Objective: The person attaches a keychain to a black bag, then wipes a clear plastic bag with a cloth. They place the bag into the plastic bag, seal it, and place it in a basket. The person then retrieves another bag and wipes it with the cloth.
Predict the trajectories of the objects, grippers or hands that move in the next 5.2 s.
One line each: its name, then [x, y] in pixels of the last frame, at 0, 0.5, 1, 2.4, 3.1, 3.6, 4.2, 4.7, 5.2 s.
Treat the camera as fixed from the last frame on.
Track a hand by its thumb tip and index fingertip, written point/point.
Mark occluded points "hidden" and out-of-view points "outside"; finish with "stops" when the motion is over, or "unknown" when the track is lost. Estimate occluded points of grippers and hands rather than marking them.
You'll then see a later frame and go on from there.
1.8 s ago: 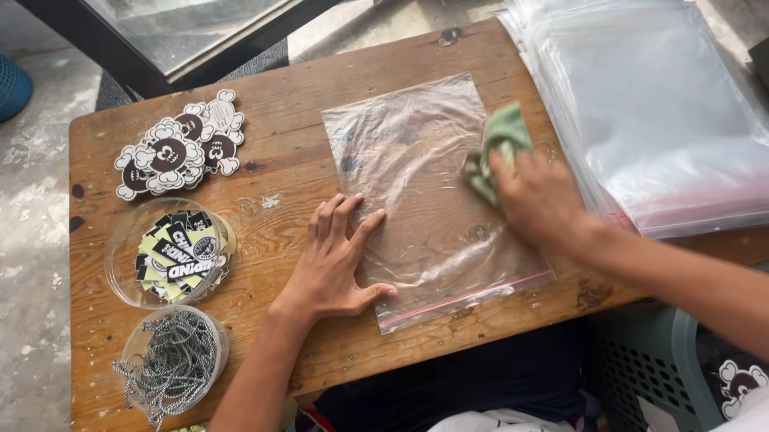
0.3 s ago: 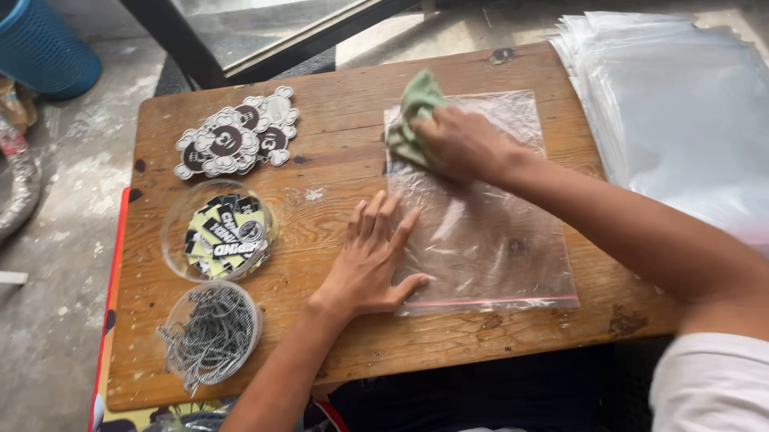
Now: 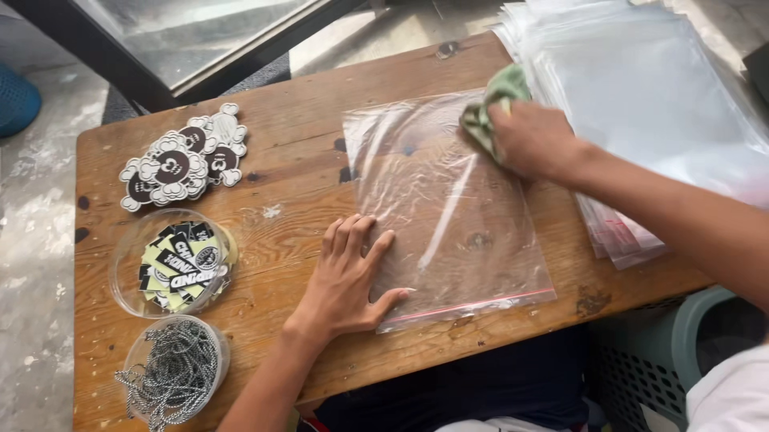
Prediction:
green cloth: [495, 108] [526, 303] [563, 163] [382, 234] [359, 290] [329, 153] [387, 127] [456, 101] [460, 165]
clear plastic zip bag: [445, 208] [446, 224] [527, 253] [438, 219] [428, 224] [435, 225] stops
left hand: [409, 295]/[391, 235] [392, 289]/[408, 258] [399, 222]/[397, 229] [360, 225]/[364, 203] [373, 266]/[344, 187] [400, 306]/[342, 201] [399, 317]/[376, 217] [400, 309]/[376, 217] [398, 317]/[375, 220]
right hand: [480, 132]/[497, 124] [551, 320]/[516, 286] [595, 150]/[559, 137] [385, 235]/[377, 210] [381, 298]/[360, 274] [342, 149]/[326, 134] [409, 151]/[403, 124] [465, 119]/[471, 98] [483, 177]/[469, 151]

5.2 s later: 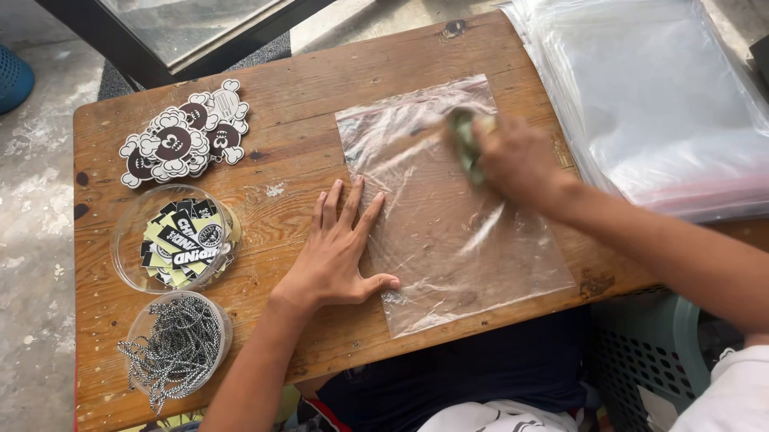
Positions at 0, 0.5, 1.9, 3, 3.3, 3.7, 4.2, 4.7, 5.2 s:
green cloth: [466, 144] [450, 250] [374, 322] [394, 218] [456, 114] [478, 194] [428, 169] [363, 181] [477, 74]
left hand: [403, 294]/[381, 198] [401, 292]/[382, 196] [378, 233]/[380, 197] [393, 295]/[370, 186] [397, 291]/[379, 194] [396, 289]/[379, 197] [396, 290]/[379, 197] [399, 282]/[349, 178] [395, 268]/[398, 217]
right hand: [489, 156]/[476, 129] [479, 260]/[464, 233] [393, 330]/[368, 312] [428, 227]/[397, 206] [479, 126]/[469, 104] [506, 202]/[494, 179] [456, 175]/[445, 154] [367, 194]/[360, 177] [489, 83]/[489, 59]

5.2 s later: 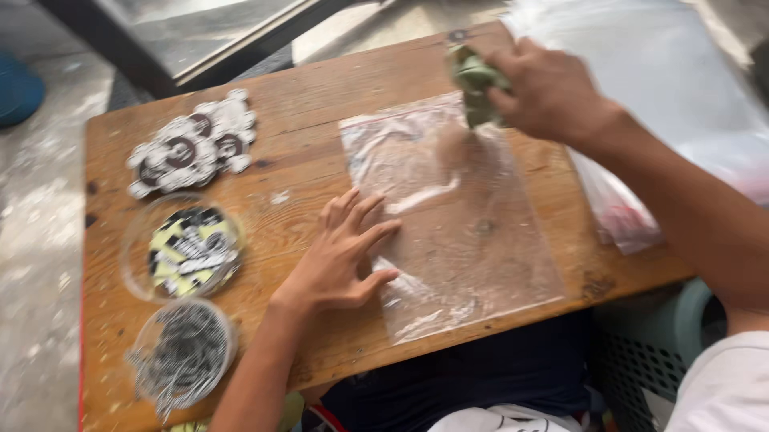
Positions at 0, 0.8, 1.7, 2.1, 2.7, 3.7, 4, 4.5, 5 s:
green cloth: [477, 84] [683, 119] stops
clear plastic zip bag: [445, 216] [456, 150] [427, 174] [418, 159] [418, 158] [395, 151] stops
black bag with skull tag: hidden hidden hidden hidden hidden outside outside [668, 283] [464, 228]
left hand: [399, 275]/[402, 224] [366, 158]/[377, 164] [462, 279]/[450, 268] [464, 261]/[453, 238] [433, 282]/[398, 239] [707, 350]/[732, 329] outside [629, 257]/[583, 177] [402, 169]/[392, 172]
right hand: [490, 92]/[489, 69] [571, 162]/[517, 181] [499, 196]/[509, 169] [496, 222]/[496, 216] [514, 238]/[522, 199] outside outside outside [507, 199]/[493, 185]

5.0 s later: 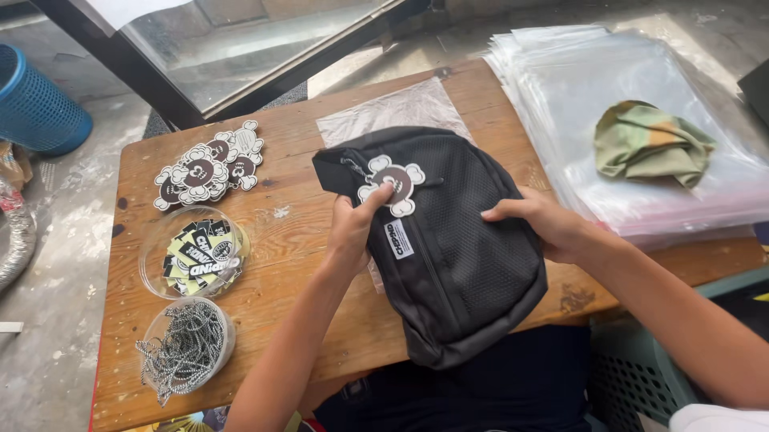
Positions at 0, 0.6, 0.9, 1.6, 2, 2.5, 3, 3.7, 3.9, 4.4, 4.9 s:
clear plastic zip bag: [390, 118] [390, 118] [390, 118] [410, 176] [413, 167] [421, 170] [412, 160] [385, 155] [389, 148] stops
black bag with skull tag: [445, 240] [460, 266] [452, 284] [549, 277] [547, 313] [552, 313] [495, 275] [447, 271] [445, 261] [433, 235] [423, 212]
left hand: [389, 185]/[381, 189] [417, 221]/[405, 209] [449, 236]/[435, 220] [440, 270]/[433, 257] [442, 263]/[432, 258] [442, 236]/[438, 239] [458, 217]/[454, 217] [424, 268]/[395, 240] [420, 254]/[396, 238] [410, 270]/[382, 228] [402, 319]/[388, 234]
right hand: [483, 214]/[473, 202] [490, 247]/[467, 193] [428, 317]/[450, 226] [546, 244]/[522, 219] [549, 294]/[518, 249] [553, 286]/[525, 243] [497, 246]/[496, 209] [488, 218]/[496, 202] [483, 222]/[495, 202] [490, 296]/[486, 203] [487, 283]/[483, 207]

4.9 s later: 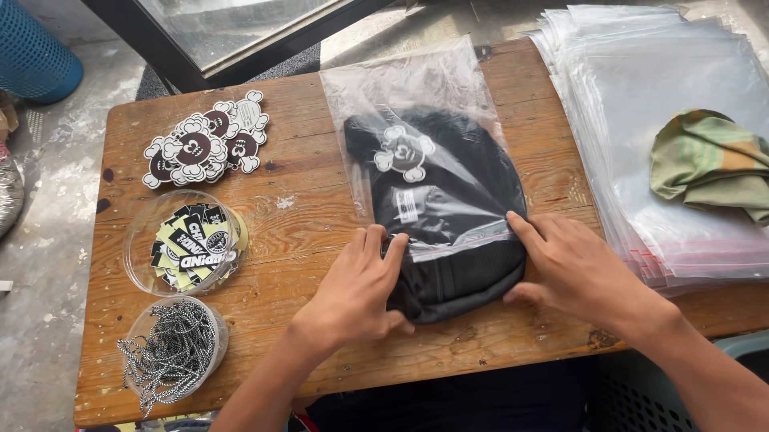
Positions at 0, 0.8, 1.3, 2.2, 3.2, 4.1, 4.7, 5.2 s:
clear plastic zip bag: [423, 150] [442, 180] [400, 223] [333, 258] [442, 191] [455, 179] [457, 178] [463, 180]
black bag with skull tag: [441, 210] [447, 175] [445, 174] [453, 180] stops
CHIPIND logo sticker: hidden hidden hidden hidden [514, 310] [451, 215] stops
left hand: [412, 333]/[402, 239] [393, 281]/[406, 258] [309, 343]/[294, 314] [109, 310]/[112, 309] [448, 272]/[455, 262] [455, 289]/[449, 271] [450, 292]/[449, 273] [451, 298]/[450, 277]
right hand: [507, 299]/[512, 215] [566, 266]/[527, 247] [415, 297]/[408, 249] [173, 264]/[169, 253] [559, 321]/[544, 284] [580, 279]/[571, 269] [578, 260]/[580, 264] [572, 267]/[579, 273]

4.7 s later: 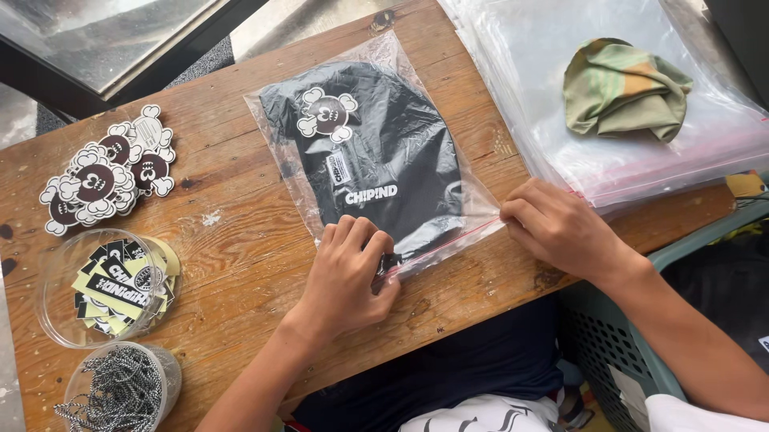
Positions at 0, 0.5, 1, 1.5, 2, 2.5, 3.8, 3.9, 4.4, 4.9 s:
right hand: [507, 214]/[508, 218] [503, 222]/[508, 227] [496, 223]/[505, 227] [499, 222]/[506, 229] [498, 227]/[507, 231] [492, 228]/[501, 230] [478, 234]/[488, 241] [479, 234]/[488, 241] [470, 237]/[482, 244] [469, 238]/[474, 244]

